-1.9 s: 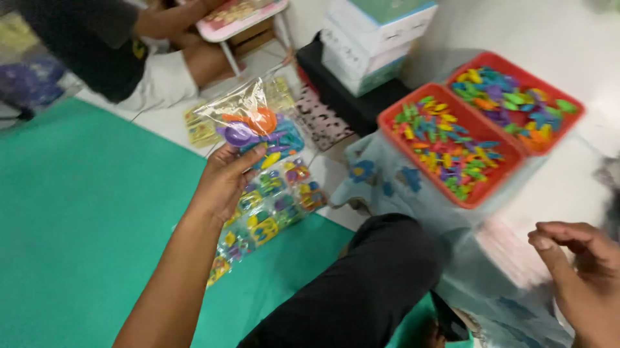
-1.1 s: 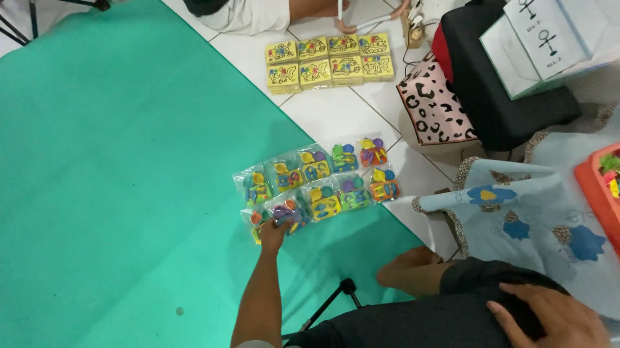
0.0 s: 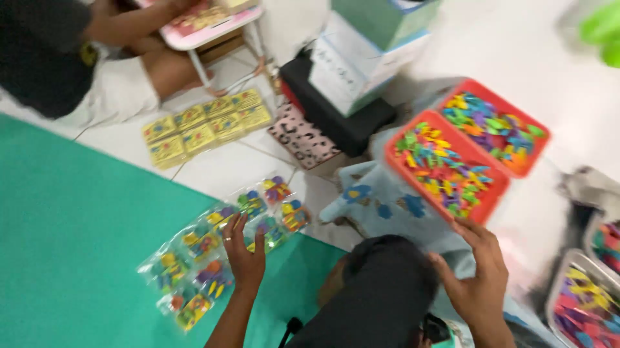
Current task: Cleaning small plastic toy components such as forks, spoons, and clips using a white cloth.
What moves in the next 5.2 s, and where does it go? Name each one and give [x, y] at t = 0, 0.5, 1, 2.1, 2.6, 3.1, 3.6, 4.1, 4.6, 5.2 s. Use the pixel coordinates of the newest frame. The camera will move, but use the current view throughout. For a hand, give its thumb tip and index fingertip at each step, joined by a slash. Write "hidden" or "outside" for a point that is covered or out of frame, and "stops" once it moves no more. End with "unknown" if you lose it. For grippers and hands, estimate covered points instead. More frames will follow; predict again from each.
white cloth with purple edge: hidden [574, 121] [574, 121] [574, 121] outside outside outside outside outside outside
left hand: [262, 232]/[247, 216] [517, 196]/[514, 148] [522, 222]/[499, 181] outside outside outside outside outside outside outside
right hand: [431, 258]/[455, 226] [548, 220]/[594, 161] outside outside outside outside outside outside outside outside

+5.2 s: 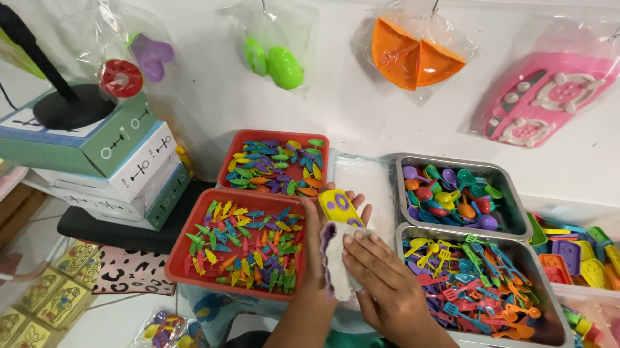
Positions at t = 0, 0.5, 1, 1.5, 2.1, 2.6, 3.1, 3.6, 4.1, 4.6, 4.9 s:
yellow toy stove with purple burners: [340, 210] [354, 211] [352, 207] [378, 238] [378, 213] [384, 259] [360, 226] [353, 211] [346, 214] [345, 212] [355, 212]
white cloth with purple edge: [341, 257] [352, 252] [372, 238] [402, 223] [372, 246] [411, 216] [386, 228] [365, 254] [376, 244] [367, 257] [358, 261]
left hand: [298, 204]/[334, 182] [318, 208]/[352, 192] [319, 203]/[359, 188] [366, 212]/[394, 201] [343, 213]/[385, 194] [386, 219]/[393, 248] [339, 196]/[369, 187] [332, 207]/[357, 189] [317, 200]/[348, 179] [319, 199]/[348, 179] [310, 213]/[356, 189]
right hand: [357, 288]/[343, 255] [369, 284]/[352, 240] [388, 265]/[370, 228] [397, 250]/[396, 216] [380, 272]/[365, 237] [398, 234]/[397, 214] [391, 253]/[379, 228] [378, 286]/[359, 247] [391, 267]/[374, 229] [381, 279]/[367, 244] [370, 285]/[356, 246]

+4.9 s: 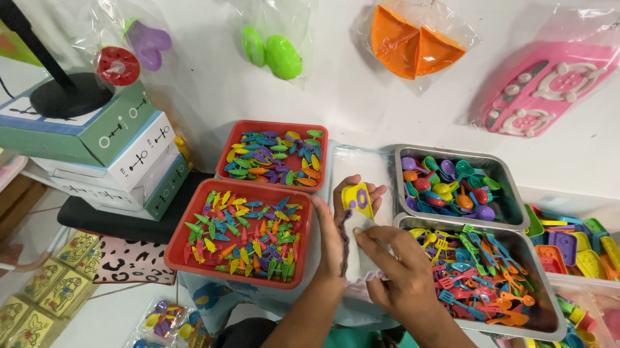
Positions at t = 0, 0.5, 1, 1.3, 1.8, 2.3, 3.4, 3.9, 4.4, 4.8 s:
yellow toy stove with purple burners: [356, 201] [358, 201] [367, 199] [336, 202] [356, 220] [373, 269] [328, 202] [370, 201] [353, 199] [367, 205]
white cloth with purple edge: [358, 249] [359, 247] [367, 230] [346, 259] [383, 226] [381, 237] [336, 258] [383, 213] [363, 233] [382, 229]
left hand: [310, 201]/[357, 178] [322, 195]/[364, 179] [342, 200]/[371, 178] [298, 188]/[324, 166] [333, 188]/[375, 176] [369, 204]/[378, 245] [296, 189]/[321, 172] [365, 210]/[379, 189] [323, 194]/[360, 169] [352, 207]/[378, 175]
right hand: [371, 275]/[357, 235] [381, 275]/[357, 230] [377, 259]/[364, 221] [368, 278]/[342, 239] [385, 249]/[380, 210] [391, 254]/[377, 217] [360, 281]/[335, 241] [380, 239]/[377, 203] [375, 259]/[357, 215] [382, 246]/[375, 211]

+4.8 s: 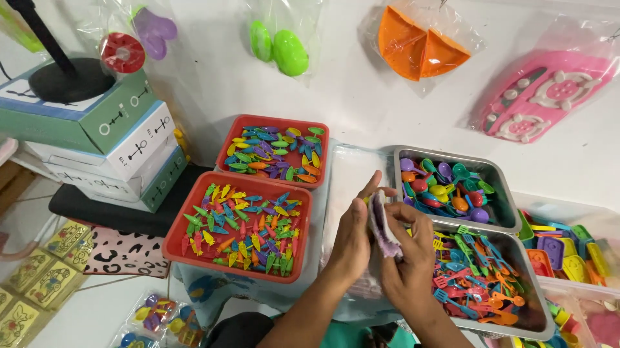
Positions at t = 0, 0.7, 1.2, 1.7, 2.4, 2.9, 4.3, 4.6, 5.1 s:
yellow toy stove with purple burners: [369, 203] [370, 222] [363, 205] [350, 213] [362, 221] [363, 220] [370, 214] [376, 217] [383, 217]
white cloth with purple edge: [384, 227] [395, 218] [371, 240] [400, 226] [383, 246] [387, 244] [396, 248] [399, 244] [395, 241]
left hand: [356, 204]/[380, 174] [360, 196]/[375, 175] [345, 184]/[375, 175] [329, 179]/[360, 172] [352, 190]/[376, 187] [349, 187]/[376, 184] [355, 213]/[384, 189] [352, 210]/[392, 190] [357, 208]/[398, 194]
right hand: [382, 244]/[377, 210] [390, 233]/[389, 220] [374, 251]/[370, 223] [406, 224]/[399, 212] [381, 249]/[368, 227] [382, 251]/[374, 226] [372, 247]/[373, 241] [378, 243]/[380, 230] [388, 246]/[384, 220]

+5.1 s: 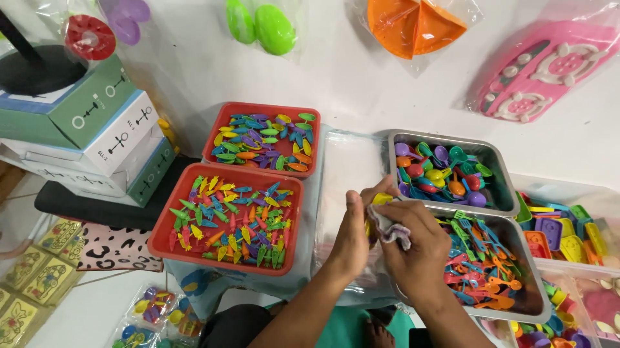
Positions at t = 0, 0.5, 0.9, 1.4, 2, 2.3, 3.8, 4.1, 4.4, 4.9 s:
yellow toy stove with purple burners: [378, 205] [372, 216] [346, 198] [343, 200] [368, 230] [361, 238] [335, 197] [339, 196] [339, 200] [351, 205]
white cloth with purple edge: [390, 229] [396, 225] [358, 247] [384, 242] [407, 232] [415, 222] [367, 250] [370, 248] [364, 252] [396, 239]
left hand: [349, 197]/[393, 181] [356, 189]/[393, 182] [310, 173]/[355, 157] [307, 170]/[347, 154] [367, 187]/[393, 201] [368, 198]/[387, 226] [286, 178]/[320, 166] [302, 183]/[322, 173] [322, 203]/[336, 173] [332, 192]/[351, 164]
right hand: [383, 235]/[378, 208] [387, 224]/[386, 199] [363, 263]/[342, 232] [375, 247]/[369, 217] [399, 228]/[395, 204] [414, 218]/[415, 192] [360, 256]/[355, 226] [364, 255]/[361, 222] [364, 264]/[352, 224] [386, 239]/[392, 214]

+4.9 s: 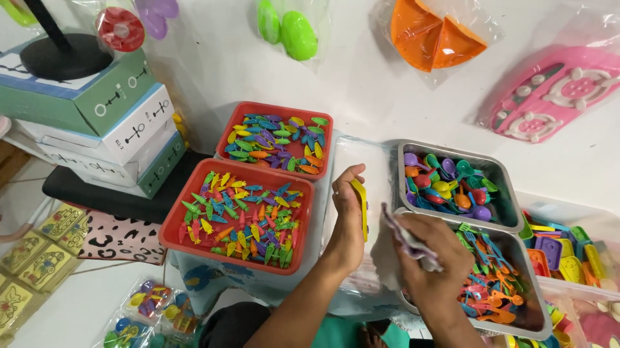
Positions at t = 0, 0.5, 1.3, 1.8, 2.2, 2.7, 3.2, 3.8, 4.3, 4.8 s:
yellow toy stove with purple burners: [361, 208] [387, 226] [378, 205] [371, 195] [383, 196] [390, 195] [396, 191] [403, 197] [391, 200] [397, 202]
white cloth with purple edge: [404, 244] [410, 235] [410, 236] [431, 227] [397, 226] [401, 225] [405, 226] [410, 230] [400, 234] [409, 226]
left hand: [344, 193]/[362, 168] [400, 225]/[393, 183] [383, 200]/[362, 162] [366, 188]/[370, 172] [374, 190]/[385, 207] [376, 196]/[394, 201] [384, 199]/[397, 181] [390, 199]/[404, 179] [374, 198]/[400, 198] [384, 205]/[399, 198]
right hand: [394, 243]/[401, 219] [399, 235]/[399, 209] [387, 228]/[400, 210] [428, 211]/[436, 201] [393, 239]/[386, 208] [398, 232]/[390, 205] [398, 230]/[394, 201] [398, 237]/[397, 209] [393, 241]/[391, 209] [398, 231]/[400, 199]

